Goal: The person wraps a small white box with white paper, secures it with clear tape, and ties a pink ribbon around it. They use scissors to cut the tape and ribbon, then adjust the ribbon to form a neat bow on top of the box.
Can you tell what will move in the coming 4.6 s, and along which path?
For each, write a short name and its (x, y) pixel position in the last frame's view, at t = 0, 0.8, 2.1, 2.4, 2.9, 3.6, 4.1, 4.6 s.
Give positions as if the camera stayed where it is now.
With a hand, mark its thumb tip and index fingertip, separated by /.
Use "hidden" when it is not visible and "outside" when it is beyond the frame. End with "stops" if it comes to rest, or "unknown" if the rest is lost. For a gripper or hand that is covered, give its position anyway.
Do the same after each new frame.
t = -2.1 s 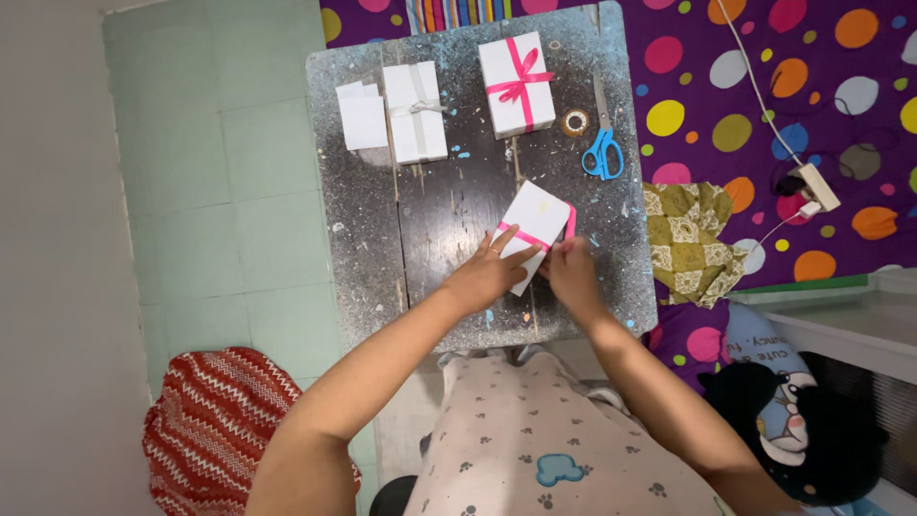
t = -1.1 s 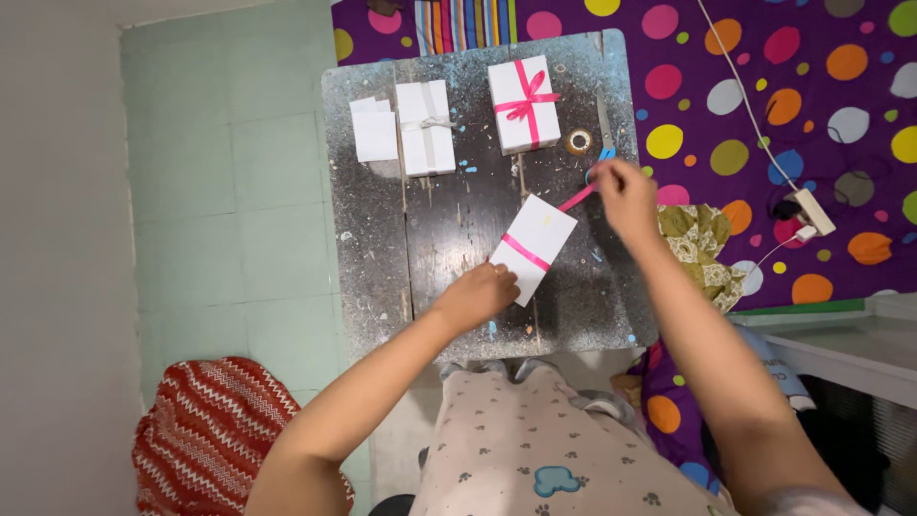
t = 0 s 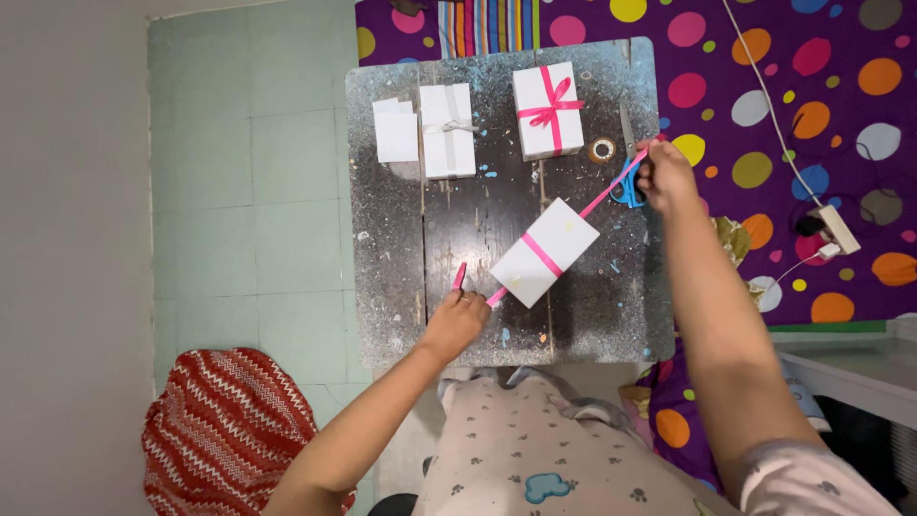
left hand: (474, 317)/(479, 309) (471, 246)/(472, 248) (474, 265)/(470, 260) (504, 252)/(497, 246) (512, 251)/(504, 226) (518, 252)/(517, 245) (523, 252)/(522, 248) (526, 255)/(522, 249)
right hand: (653, 141)/(639, 148) (557, 221)/(559, 228) (610, 235)/(601, 235) (579, 258)/(578, 249) (553, 256)/(558, 242) (550, 258)/(551, 253) (553, 263)/(557, 251) (549, 263)/(549, 249)

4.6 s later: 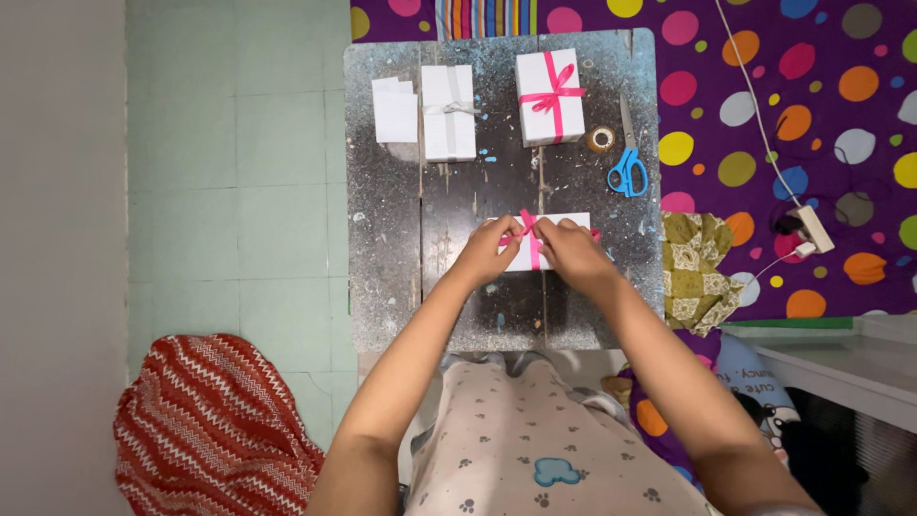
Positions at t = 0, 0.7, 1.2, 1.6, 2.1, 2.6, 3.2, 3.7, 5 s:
right hand: (542, 250)/(542, 235) (540, 250)/(543, 242) (552, 253)/(560, 225) (540, 250)/(563, 196) (541, 249)/(561, 200) (537, 254)/(568, 199) (544, 232)/(542, 240) (545, 225)/(543, 221) (566, 221)/(563, 222)

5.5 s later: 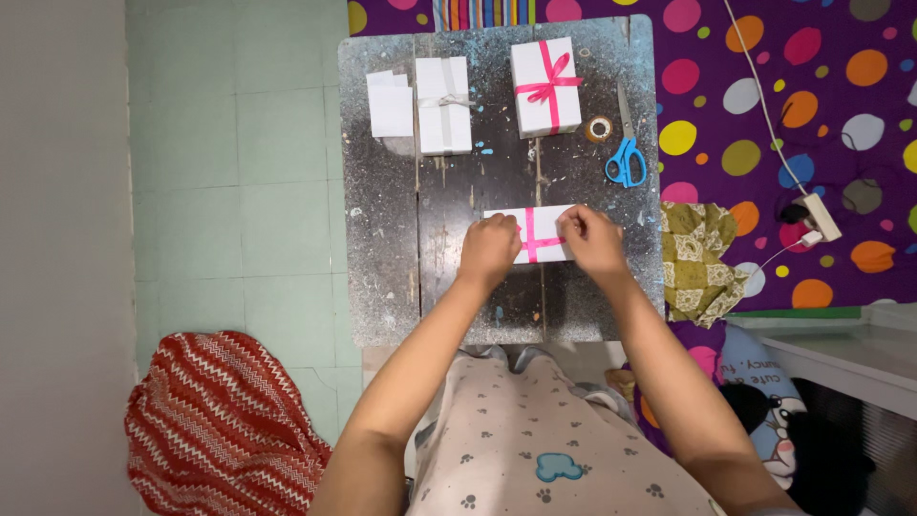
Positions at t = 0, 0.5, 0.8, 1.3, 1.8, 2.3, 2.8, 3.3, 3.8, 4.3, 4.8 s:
left hand: (517, 233)/(512, 233) (523, 236)/(516, 238) (519, 231)/(513, 236) (519, 232)/(512, 240) (518, 231)/(514, 236) (522, 235)/(515, 217) (529, 248)/(528, 226) (477, 226)/(479, 204) (480, 231)/(478, 230) (529, 259)/(529, 242) (512, 248)/(516, 243)
right hand: (563, 220)/(564, 220) (562, 222)/(564, 224) (540, 241)/(548, 239) (534, 242)/(537, 236) (533, 239)/(543, 224) (536, 239)/(543, 223) (539, 236)/(539, 222) (535, 232)/(566, 194) (548, 229)/(575, 192) (565, 219)/(584, 197) (565, 227)/(588, 225)

